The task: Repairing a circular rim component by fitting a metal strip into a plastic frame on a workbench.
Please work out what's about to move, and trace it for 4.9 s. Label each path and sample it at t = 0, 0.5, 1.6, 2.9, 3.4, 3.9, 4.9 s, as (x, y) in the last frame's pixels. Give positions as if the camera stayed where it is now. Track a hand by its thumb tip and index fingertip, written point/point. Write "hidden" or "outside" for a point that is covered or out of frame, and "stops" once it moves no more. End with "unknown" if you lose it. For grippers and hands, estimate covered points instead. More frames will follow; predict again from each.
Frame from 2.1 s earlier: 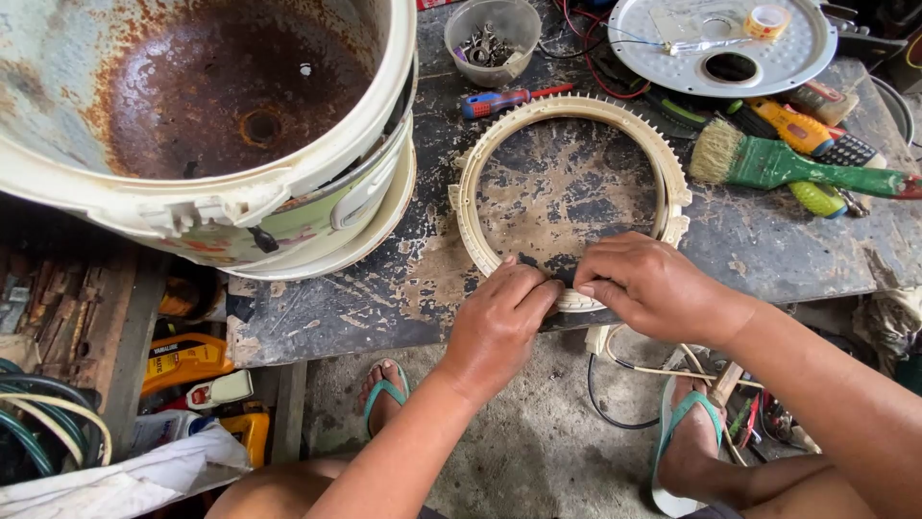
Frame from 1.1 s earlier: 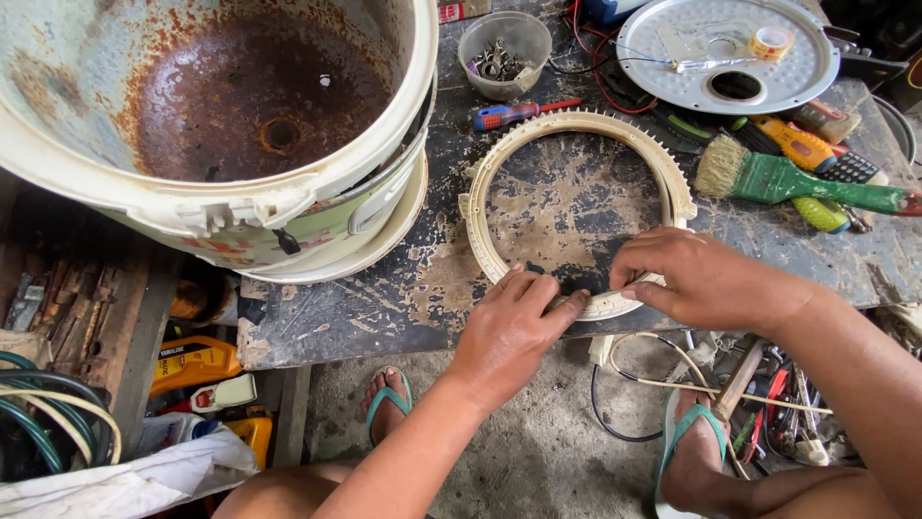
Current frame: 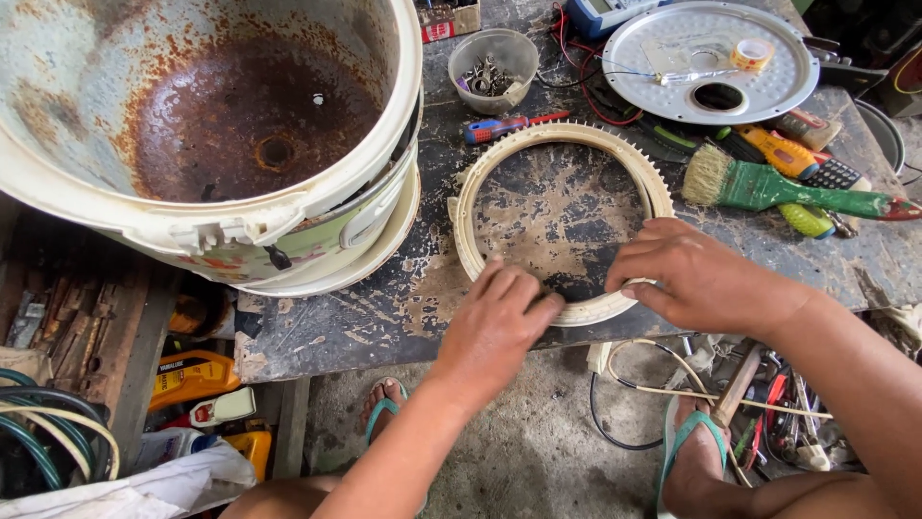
left hand: (532, 314)/(555, 303) (517, 323)/(532, 304) (514, 309)/(525, 300) (559, 326)/(564, 305) (500, 301)/(520, 298) (516, 309)/(531, 309) (536, 311)/(548, 309)
right hand: (623, 294)/(609, 292) (561, 305)/(558, 307) (557, 302)/(560, 307) (597, 298)/(577, 301) (580, 301)/(580, 303) (603, 300)/(586, 304) (595, 298)/(587, 305)

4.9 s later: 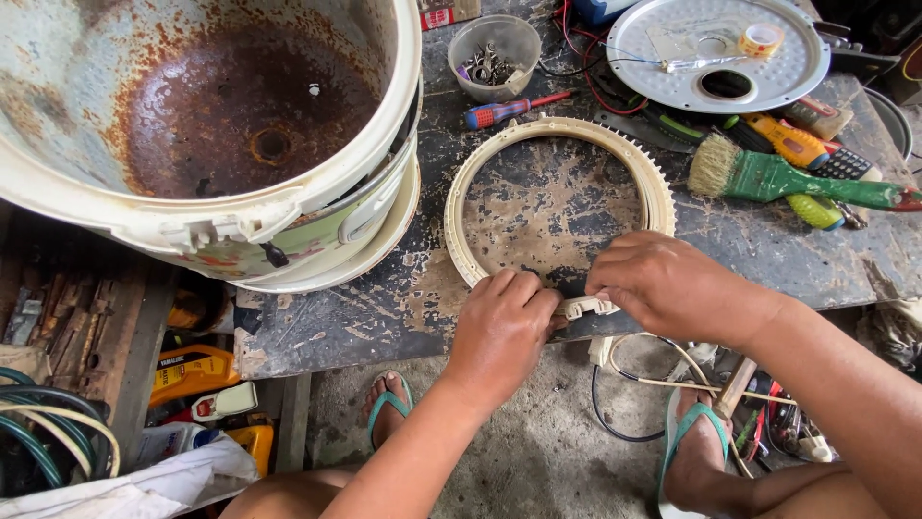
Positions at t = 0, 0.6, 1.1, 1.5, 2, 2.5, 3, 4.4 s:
cream plastic ring frame: (559, 216) (550, 217) (554, 217) (552, 219) (558, 216) (560, 218) (559, 219) (570, 247)
thin dark circular strip: (556, 218) (547, 217) (550, 217) (549, 219) (555, 214) (557, 217) (556, 218) (567, 245)
left hand: (540, 306)/(552, 304) (497, 306)/(516, 289) (545, 322)/(547, 295) (542, 313)/(557, 292) (500, 309)/(520, 284) (553, 319)/(555, 294) (546, 317)/(554, 296) (630, 334)/(626, 300)
right hand: (601, 292)/(592, 299) (600, 282)/(595, 292) (592, 279)/(599, 293) (601, 289)/(586, 294) (594, 287)/(599, 293) (590, 282)/(595, 292) (609, 283)/(613, 288) (644, 230)/(646, 203)

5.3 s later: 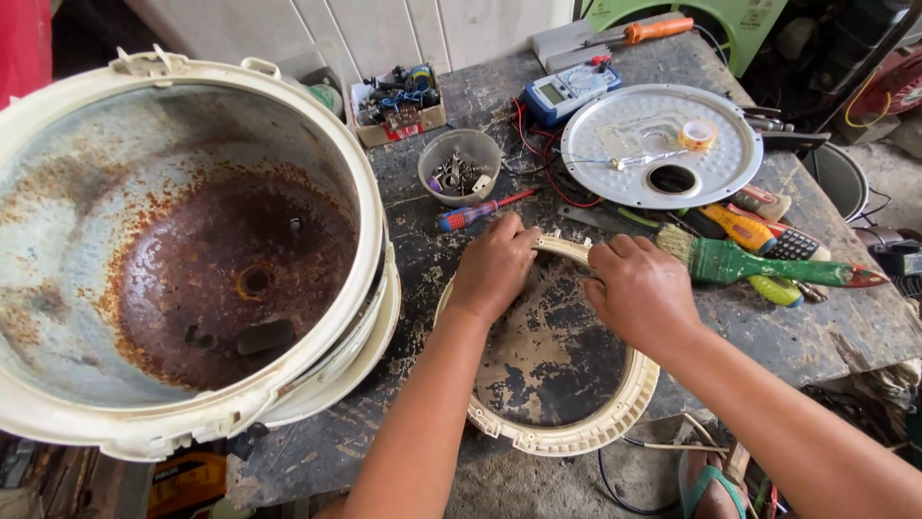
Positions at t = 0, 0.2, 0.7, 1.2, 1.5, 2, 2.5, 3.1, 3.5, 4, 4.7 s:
left hand: (533, 256)/(535, 239) (532, 255)/(530, 242) (535, 250)/(529, 252) (531, 253)/(527, 254) (527, 254)/(532, 251) (530, 254)/(535, 250) (527, 252)/(535, 248) (508, 259)/(518, 250) (520, 257)/(523, 251) (524, 253)/(526, 248) (510, 249)/(526, 239)
right hand: (594, 285)/(594, 264) (587, 267)/(591, 259) (592, 261)/(595, 262) (576, 258)/(578, 253) (569, 251)/(570, 252) (568, 254)/(579, 255) (566, 256)/(573, 253) (561, 250)/(570, 253) stops

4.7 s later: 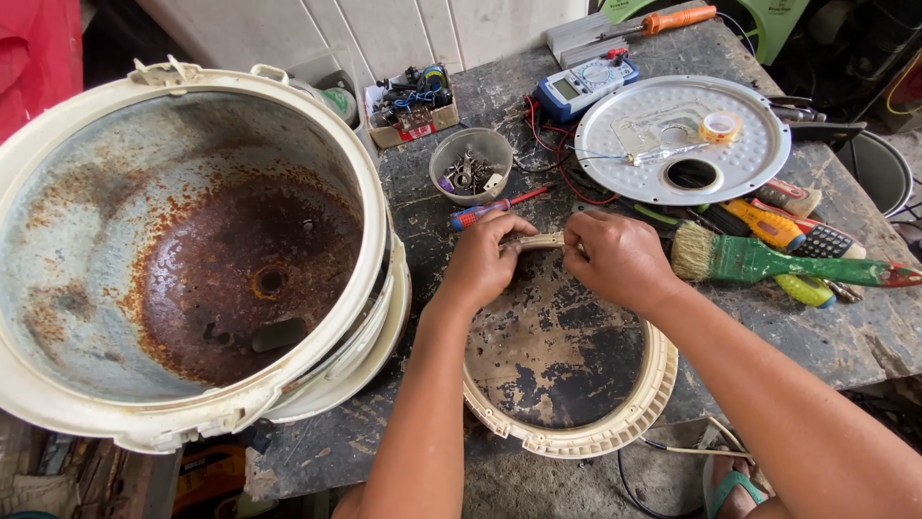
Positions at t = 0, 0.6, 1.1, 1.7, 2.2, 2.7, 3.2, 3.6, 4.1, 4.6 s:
left hand: (520, 246)/(536, 236) (517, 256)/(529, 248) (542, 248)/(545, 241) (541, 246)/(545, 245) (538, 249)/(540, 252) (545, 250)/(546, 241) (553, 248)/(558, 248) (557, 256)/(560, 252) (548, 259)/(561, 249) (547, 257)/(560, 246)
right hand: (570, 249)/(579, 247) (568, 246)/(576, 247) (562, 249)/(574, 246) (567, 247)/(575, 243) (567, 253)/(574, 245) (570, 252)/(566, 241) (591, 269)/(592, 260) (623, 389)/(619, 384) (622, 394)/(629, 406) (661, 389)/(630, 397)

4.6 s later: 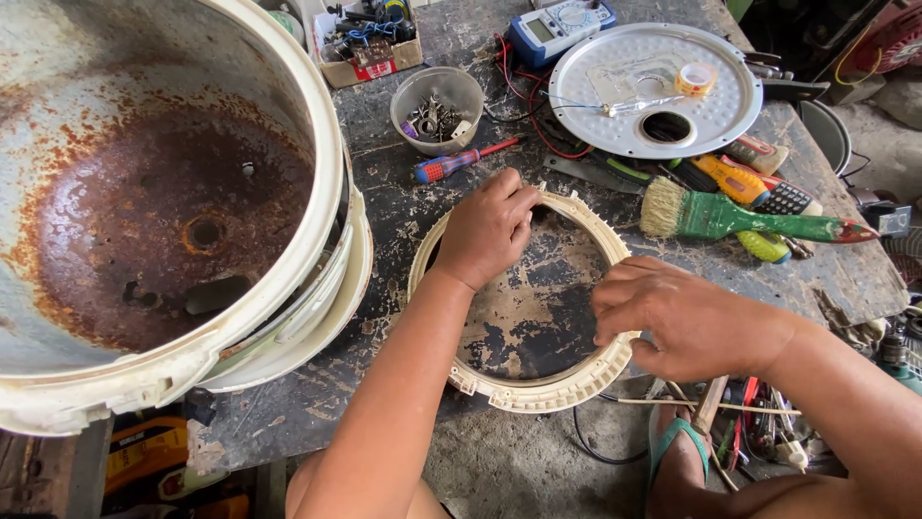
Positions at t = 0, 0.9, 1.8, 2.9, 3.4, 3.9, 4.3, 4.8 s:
cream plastic ring frame: (524, 300) (530, 300) (532, 304) (531, 314) (516, 335) (506, 355) (499, 354) (507, 353)
thin dark circular strip: (523, 297) (528, 297) (529, 301) (528, 311) (512, 334) (503, 351) (496, 351) (505, 350)
left hand: (520, 214)/(533, 202) (531, 225)/(532, 220) (443, 290)/(425, 268) (443, 318)/(429, 291) (521, 454)/(523, 432) (487, 448)/(493, 436) (498, 454)/(489, 443) (510, 452)/(502, 435)
right hand: (634, 347)/(603, 355) (601, 395)/(589, 374) (556, 403)/(560, 396) (556, 407)/(563, 399) (519, 440)/(524, 431) (582, 447)/(533, 435) (567, 456)/(538, 434) (546, 432)/(543, 434)

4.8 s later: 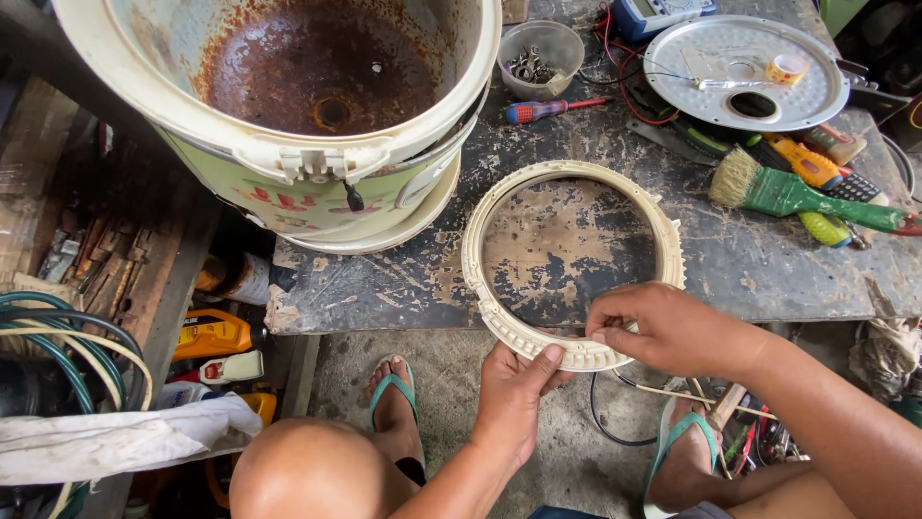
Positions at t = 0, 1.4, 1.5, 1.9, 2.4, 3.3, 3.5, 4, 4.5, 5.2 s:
cream plastic ring frame: (572, 265) (581, 267) (584, 268) (601, 280) (638, 279) (633, 267) (634, 267) (629, 270) (619, 260) (619, 258)
thin dark circular strip: (571, 262) (579, 263) (582, 263) (599, 276) (635, 275) (630, 263) (631, 262) (627, 263) (616, 256) (616, 255)
left hand: (559, 350)/(551, 340) (540, 342)/(541, 337) (543, 346)/(542, 340) (543, 340)/(550, 335) (605, 358)/(608, 344) (581, 335)/(556, 361) (545, 286)/(527, 305) (537, 222)/(505, 188) (538, 208)/(534, 190) (532, 202)/(532, 182)
right hand: (596, 338)/(591, 342) (610, 336)/(616, 345) (615, 338)/(616, 346) (651, 347)/(651, 353) (577, 292)/(573, 283) (553, 216)/(561, 229) (557, 212)/(557, 226) (561, 197)/(561, 200) (560, 199)/(566, 190) (545, 196)/(552, 192)

